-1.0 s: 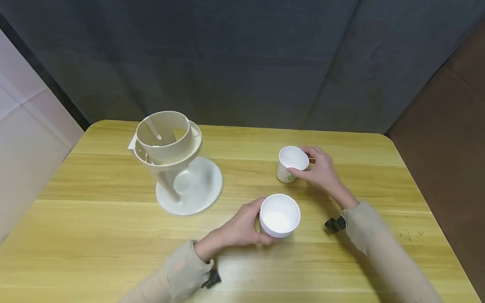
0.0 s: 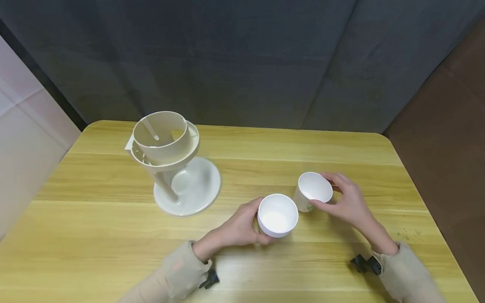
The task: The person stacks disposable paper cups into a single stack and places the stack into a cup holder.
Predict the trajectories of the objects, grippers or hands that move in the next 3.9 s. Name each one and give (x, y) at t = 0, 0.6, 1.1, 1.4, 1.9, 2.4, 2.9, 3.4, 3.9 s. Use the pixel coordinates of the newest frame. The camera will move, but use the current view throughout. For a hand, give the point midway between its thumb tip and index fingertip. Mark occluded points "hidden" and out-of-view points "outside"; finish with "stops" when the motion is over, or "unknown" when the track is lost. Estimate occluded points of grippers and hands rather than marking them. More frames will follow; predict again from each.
white paper cup with green print: (312, 190) (326, 191) (315, 189) (290, 199) (282, 208) (278, 213) (278, 213) (278, 207) (269, 176)
stack of white paper cups: (277, 216) (278, 216) (276, 217) (274, 221) (275, 227) (278, 219) (278, 218) (277, 212) (268, 184)
left hand: (264, 219) (264, 219) (264, 219) (264, 219) (265, 217) (264, 219) (264, 219) (264, 213) (255, 189)
right hand: (304, 189) (319, 190) (310, 191) (285, 198) (272, 206) (268, 213) (267, 214) (268, 207) (260, 180)

